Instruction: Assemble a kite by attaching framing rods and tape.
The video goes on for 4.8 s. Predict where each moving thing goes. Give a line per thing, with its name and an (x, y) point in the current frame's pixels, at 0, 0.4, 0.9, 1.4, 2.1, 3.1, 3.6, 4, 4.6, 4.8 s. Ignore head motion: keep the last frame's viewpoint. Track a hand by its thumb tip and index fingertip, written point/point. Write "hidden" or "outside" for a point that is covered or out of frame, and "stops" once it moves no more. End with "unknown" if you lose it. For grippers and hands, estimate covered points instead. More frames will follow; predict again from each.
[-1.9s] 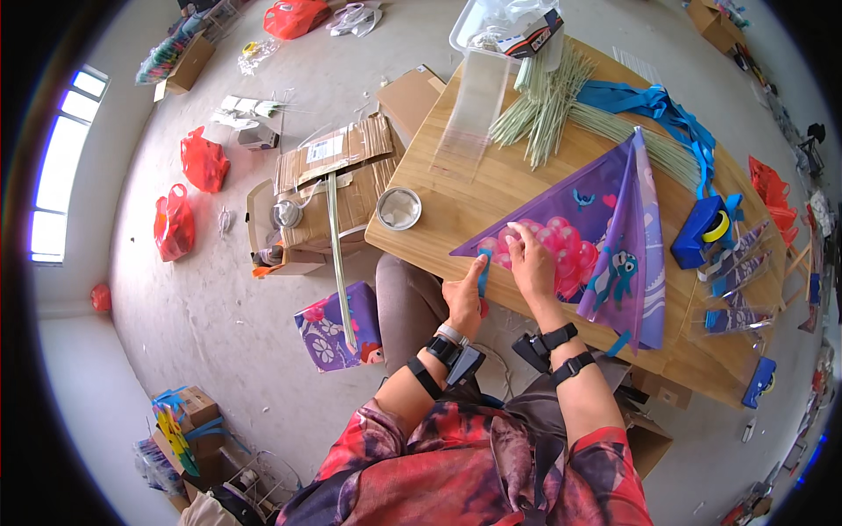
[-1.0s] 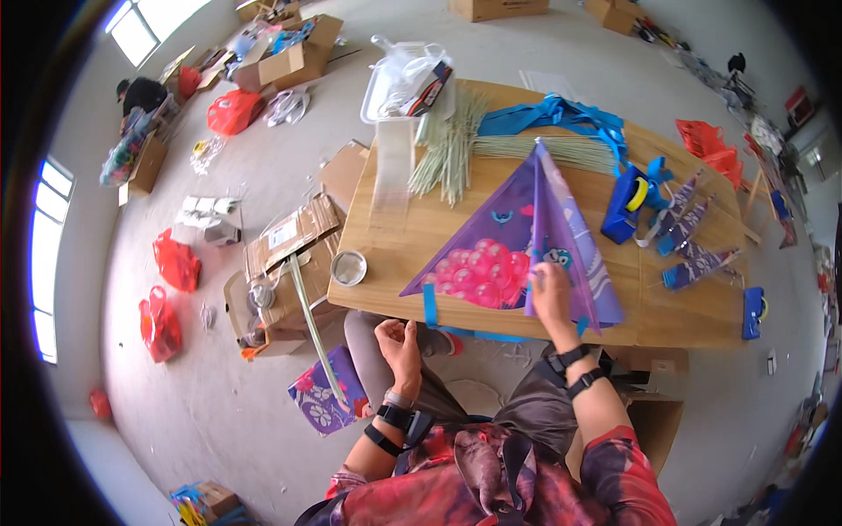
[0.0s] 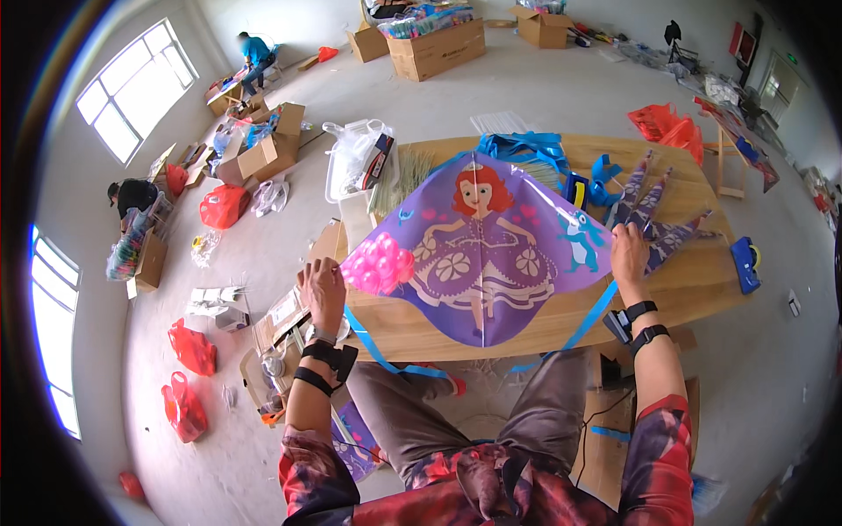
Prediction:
purple princess kite: (479, 247) (479, 262) (476, 266) (480, 263) (476, 266) (480, 273) stops
narrow blue ribbon: (372, 347) (385, 347) (400, 347) stops
long blue tail ribbon: (601, 192) (601, 192) (601, 192) (601, 192) (601, 192) (606, 194) (625, 189) (634, 251) (628, 278) (620, 278)
left hand: (337, 270)/(335, 270) (410, 311)/(407, 301) (470, 350)/(465, 319) (366, 339)/(352, 326) (396, 319)/(389, 320) (590, 203)/(589, 196) (614, 179)/(609, 185) (608, 274)/(600, 270) (606, 237)/(600, 225) (602, 207)/(609, 196)
right hand: (617, 238)/(616, 234) (574, 258)/(573, 252) (499, 330)/(500, 301) (506, 333)/(505, 305) (499, 336)/(499, 306) (485, 345)/(487, 320) (486, 338)/(490, 310) (613, 297)/(610, 294) (647, 316)/(638, 313) (622, 311)/(618, 311)

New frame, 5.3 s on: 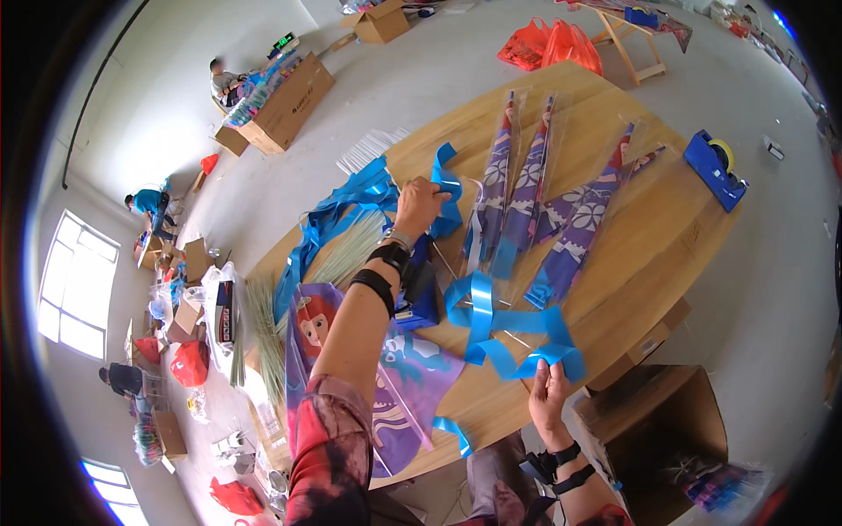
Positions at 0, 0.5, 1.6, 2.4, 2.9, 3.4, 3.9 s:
long blue tail ribbon: (513, 329) (515, 330) (503, 391) (447, 508) (480, 525) outside (483, 494)
long blue tail ribbon: (446, 187) (434, 172) (355, 270) (415, 500) (461, 479) (464, 497) (458, 495)
left hand: (450, 198)/(439, 197) (427, 175)/(409, 181) (341, 271)/(346, 268) outside/(405, 507) outside (490, 508)/(471, 477) (431, 501)/(430, 493)
right hand: (540, 363)/(538, 356) (535, 360)/(534, 357) (557, 389)/(538, 378) (479, 514)/(460, 502) (554, 509)/(536, 488) (549, 518)/(531, 497) (491, 506)/(484, 496)

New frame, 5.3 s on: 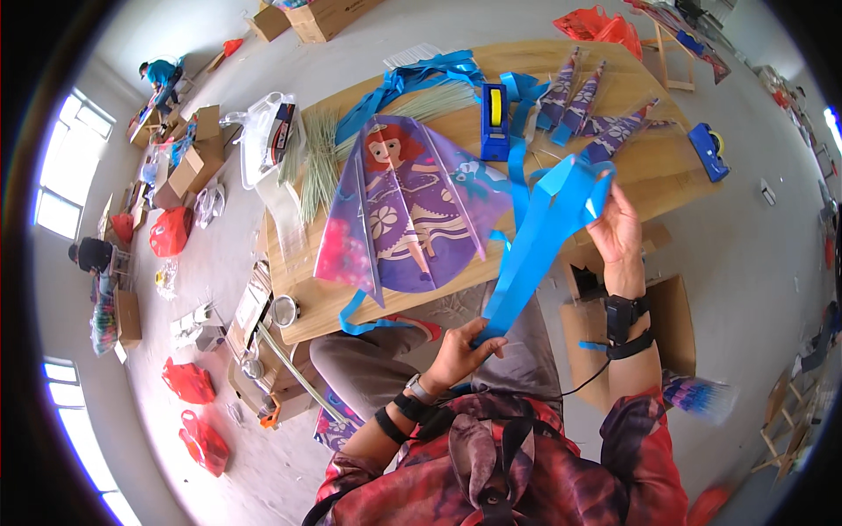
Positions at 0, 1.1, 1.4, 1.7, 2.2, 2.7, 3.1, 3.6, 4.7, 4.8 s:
long blue tail ribbon: (553, 224) (529, 285) (499, 297) (491, 315) (452, 331) (430, 342) (401, 363) (419, 366) (462, 320) (462, 319)
long blue tail ribbon: (530, 243) (496, 279) (490, 271) (475, 320) (431, 318) (413, 345) (391, 375) (405, 411) (420, 307) (420, 306)
left hand: (502, 341)/(497, 331) (488, 317)/(495, 319) (481, 325)/(483, 325) (459, 343)/(463, 348) (415, 329)/(425, 332) (412, 419)/(419, 384) (361, 500)/(355, 492) (398, 338)/(435, 349) (431, 308)/(451, 316) (435, 306)/(452, 313)
right hand: (616, 182)/(604, 171) (512, 310)/(497, 307) (509, 286)/(480, 284) (515, 248)/(486, 241) (477, 297)/(450, 318) (450, 259)/(421, 263) (409, 288)/(387, 299) (400, 375)/(400, 393) (451, 344)/(453, 346) (453, 342)/(454, 344)

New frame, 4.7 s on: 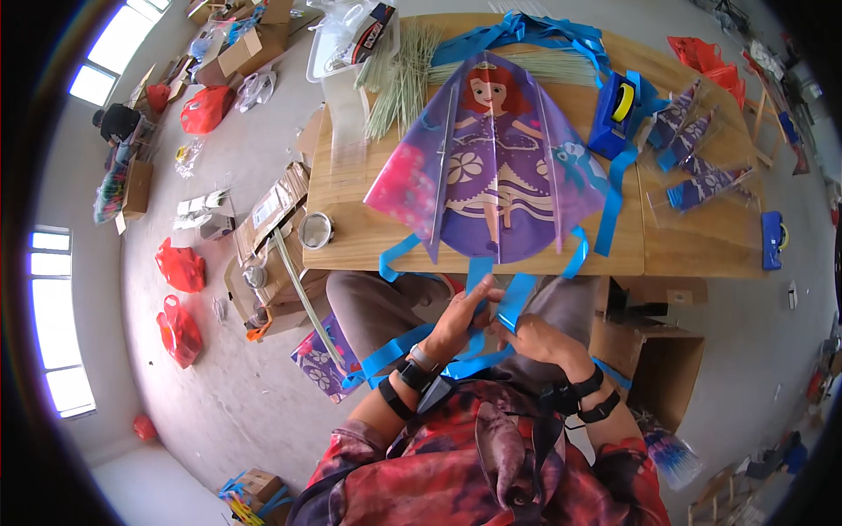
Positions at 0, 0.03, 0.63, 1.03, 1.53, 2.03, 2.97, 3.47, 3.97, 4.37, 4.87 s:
long blue tail ribbon: (513, 305) (513, 305) (505, 282) stops
left hand: (491, 285)/(506, 300) (497, 285)/(510, 297) (502, 277)/(502, 282) (504, 278)/(503, 284) (507, 264)/(502, 279) stops
right hand: (495, 327)/(493, 328) (497, 326)/(495, 327) (524, 263)/(538, 256) (509, 252)/(524, 241) (509, 248)/(524, 241) (517, 233)/(524, 236) unknown

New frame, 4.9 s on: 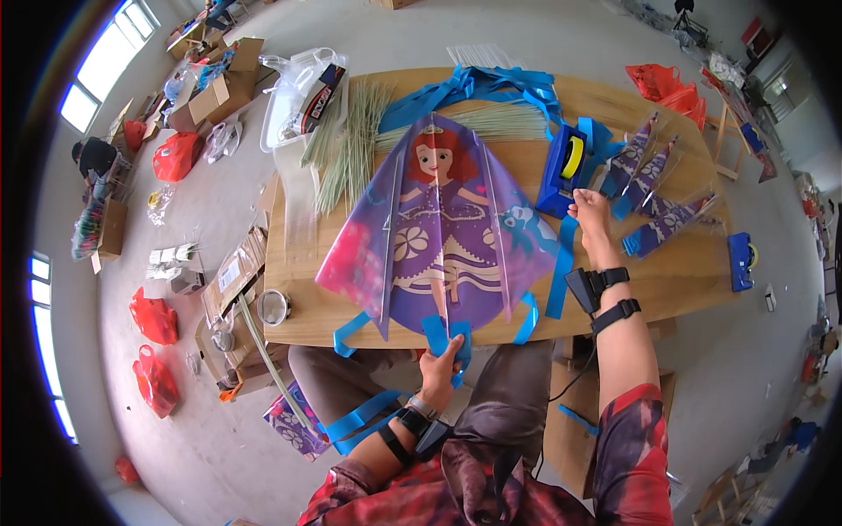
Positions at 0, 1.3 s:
right hand: (573, 188)/(571, 192) (564, 200)/(568, 208)

